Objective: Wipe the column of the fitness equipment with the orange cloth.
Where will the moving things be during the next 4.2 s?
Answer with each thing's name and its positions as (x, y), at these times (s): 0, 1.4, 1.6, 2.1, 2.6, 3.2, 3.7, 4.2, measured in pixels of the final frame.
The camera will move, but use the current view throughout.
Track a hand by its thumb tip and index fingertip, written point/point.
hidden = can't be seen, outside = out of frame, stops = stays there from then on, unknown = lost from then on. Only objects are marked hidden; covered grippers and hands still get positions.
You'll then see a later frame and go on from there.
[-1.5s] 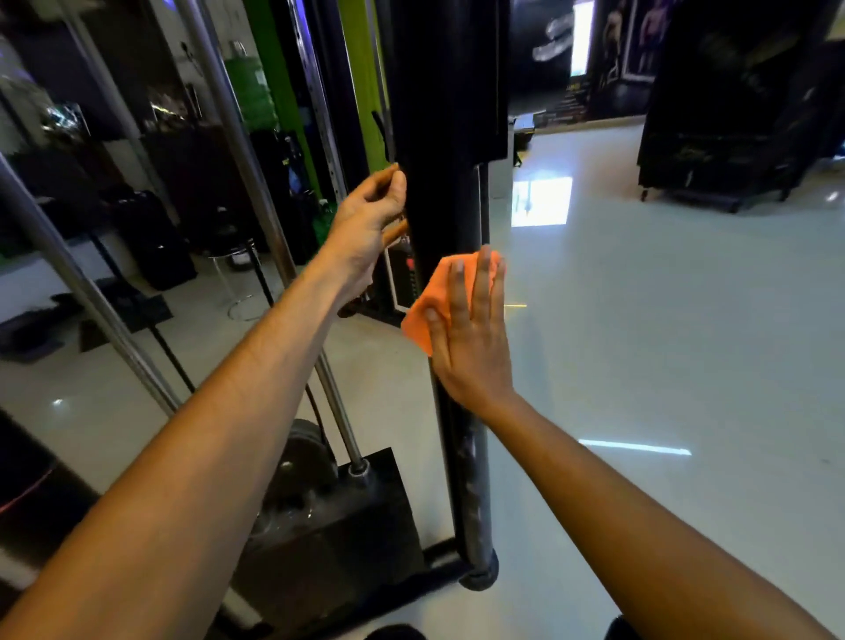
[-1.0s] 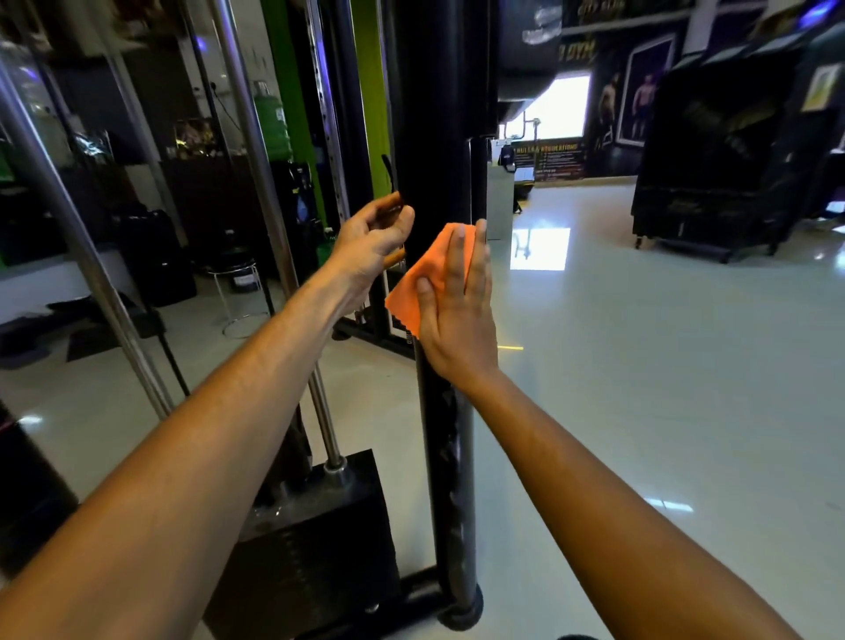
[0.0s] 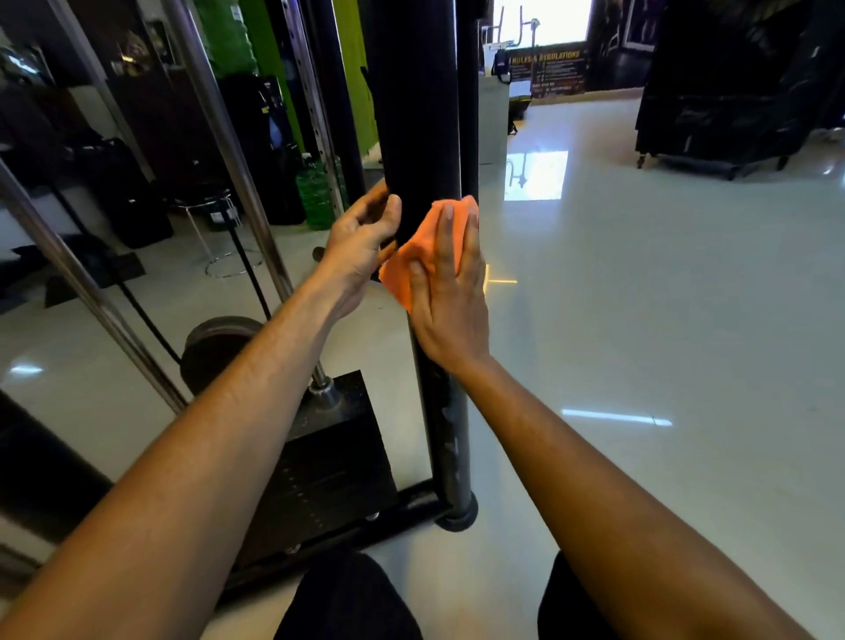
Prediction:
orange cloth: (429, 247) (442, 385) (445, 408) (446, 415) (447, 432) (447, 479) (448, 486) (451, 493)
left hand: (402, 202)/(394, 191) (416, 329)/(406, 312) (419, 344)/(412, 327) (424, 383)/(419, 365) (425, 404)/(419, 384) (428, 427)/(424, 408) (430, 441)/(425, 423) (432, 449)/(427, 434)
right hand: (413, 262)/(454, 211) (431, 397)/(464, 355) (433, 414)/(468, 376) (436, 419)/(471, 388) (436, 438)/(468, 411) (439, 480)/(465, 457) (442, 487)/(471, 460) (447, 491)/(474, 463)

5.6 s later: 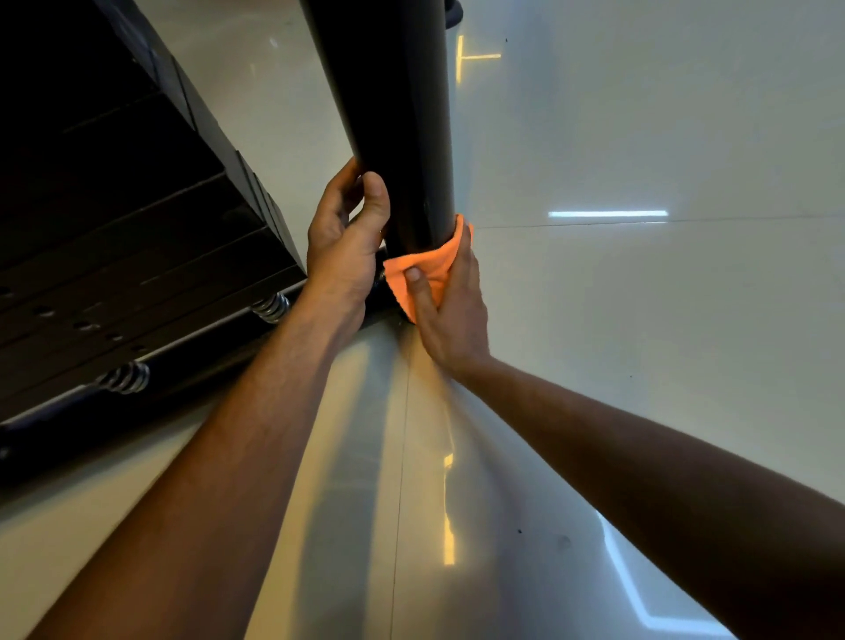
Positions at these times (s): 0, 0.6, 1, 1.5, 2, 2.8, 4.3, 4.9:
orange cloth: (429, 269) (438, 282) (441, 284) (485, 259) hidden hidden hidden hidden
left hand: (381, 177)/(372, 165) (379, 187)/(371, 170) (383, 195)/(373, 178) (409, 250)/(402, 227) unknown
right hand: (413, 267)/(468, 217) (429, 283)/(467, 227) (438, 278)/(467, 232) (467, 290)/(486, 229) unknown

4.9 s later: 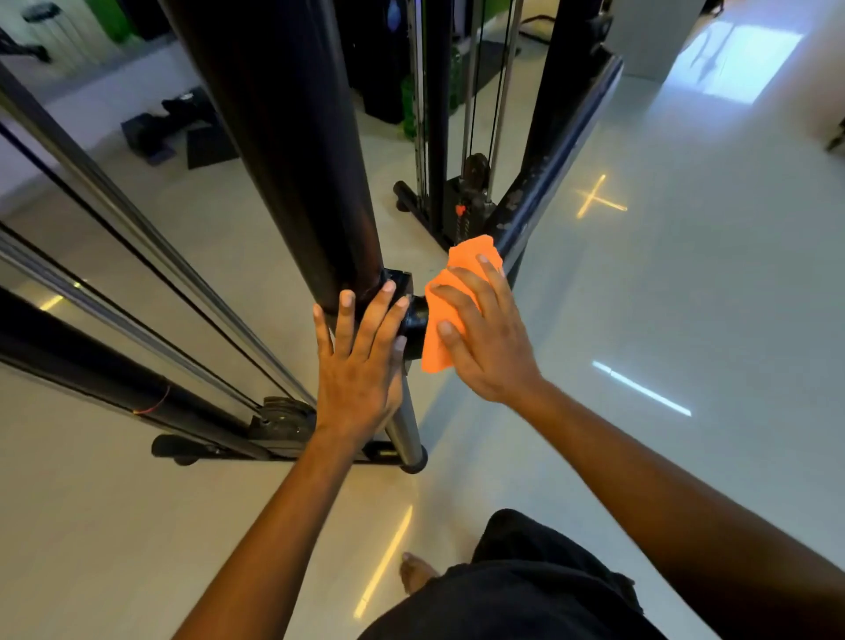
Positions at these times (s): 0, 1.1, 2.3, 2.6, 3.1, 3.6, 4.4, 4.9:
orange cloth: (459, 296) (490, 265) (506, 252) (539, 201) (538, 193) (541, 189) (549, 185) (554, 175)
left hand: (393, 336)/(389, 296) (461, 328)/(431, 302) (476, 286)/(458, 269) (494, 271)/(468, 248) (511, 255)/(483, 234) (522, 228)/(498, 213) (515, 243)/(488, 218) (522, 236)/(495, 217)
right hand: (448, 316)/(448, 279) (481, 300)/(463, 262) (488, 288)/(478, 247) (524, 227)/(518, 189) (528, 221)/(511, 194) (528, 215)/(510, 189) (532, 213)/(527, 173) (543, 198)/(533, 163)

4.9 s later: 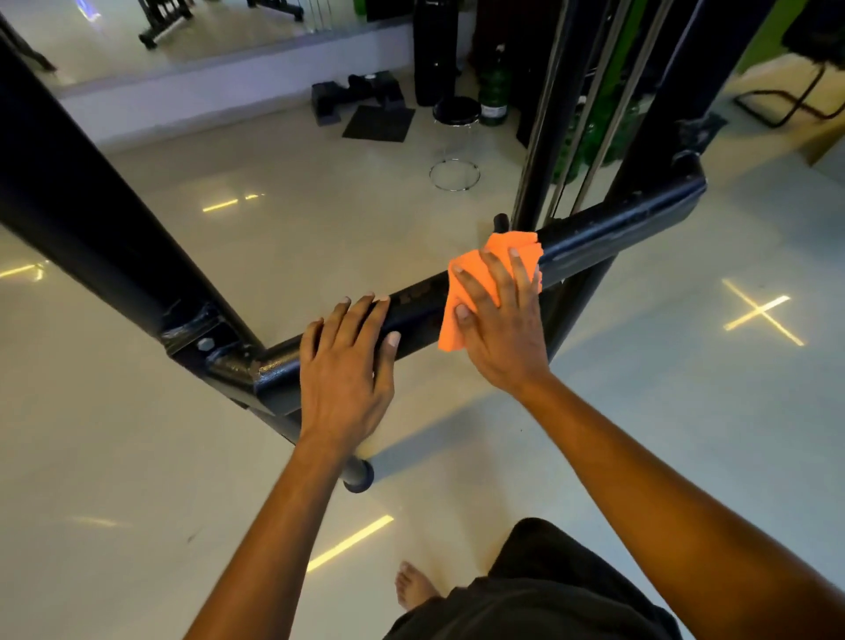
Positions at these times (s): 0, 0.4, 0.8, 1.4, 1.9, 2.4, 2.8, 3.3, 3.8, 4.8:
orange cloth: (488, 282) (535, 258) (559, 244) (537, 257) (586, 232) (652, 204) (667, 197) (669, 199) (659, 203) (706, 173)
left hand: (386, 333)/(375, 299) (423, 311)/(415, 279) (472, 291)/(457, 260) (481, 283)/(474, 256) (509, 277)/(495, 248) (566, 253)/(546, 227) (600, 233)/(577, 211) (609, 233)/(586, 206) (613, 226)/(595, 205) (669, 195)/(647, 180)
right hand: (464, 302)/(469, 260) (508, 280)/(513, 238) (535, 267)/(537, 229) (503, 285)/(495, 247) (566, 258)/(559, 219) (632, 221)/(632, 186) (645, 216)/(646, 181) (639, 216)/(641, 182) (629, 224)/(619, 194) (700, 196)/(699, 159)

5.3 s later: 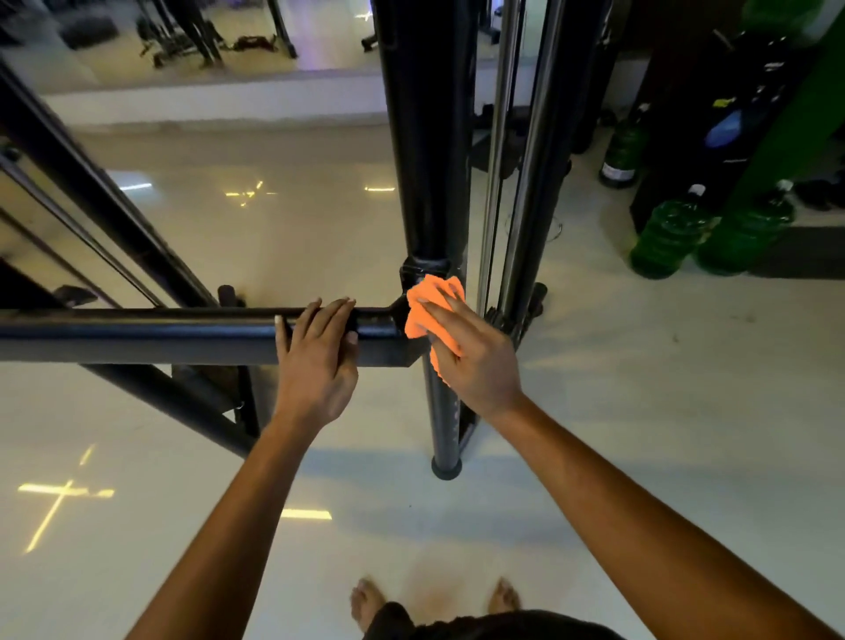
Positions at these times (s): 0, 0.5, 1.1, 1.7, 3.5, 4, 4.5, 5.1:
orange cloth: (436, 310) (432, 285) (431, 308) (553, 221) hidden hidden hidden hidden
left hand: (345, 334)/(347, 302) (369, 324)/(378, 300) (375, 327)/(378, 301) (473, 259)/(459, 212) unknown
right hand: (437, 324)/(425, 294) (411, 314)/(414, 270) (421, 339)/(422, 291) (549, 221)/(542, 172) unknown

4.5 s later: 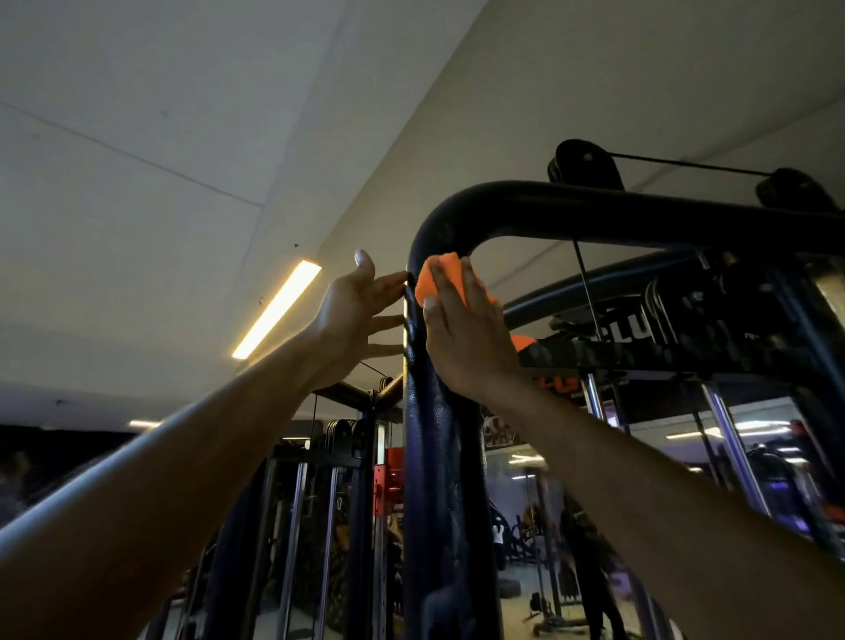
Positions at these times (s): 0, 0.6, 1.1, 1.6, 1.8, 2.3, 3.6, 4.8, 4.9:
orange cloth: (456, 293) (444, 327) (441, 375) (437, 419) (438, 551) (450, 579) outside outside outside
left hand: (363, 251)/(408, 277) (387, 316)/(405, 310) (384, 352)/(405, 336) (386, 392)/(405, 367) (382, 410)/(401, 381) (390, 463)/(401, 419) (399, 575)/(399, 504) outside outside
right hand: (429, 302)/(440, 256) (410, 326)/(421, 289) (410, 390)/(427, 340) (411, 439)/(428, 385) (406, 591)/(423, 510) (417, 626)/(452, 541) outside/(445, 604) outside outside

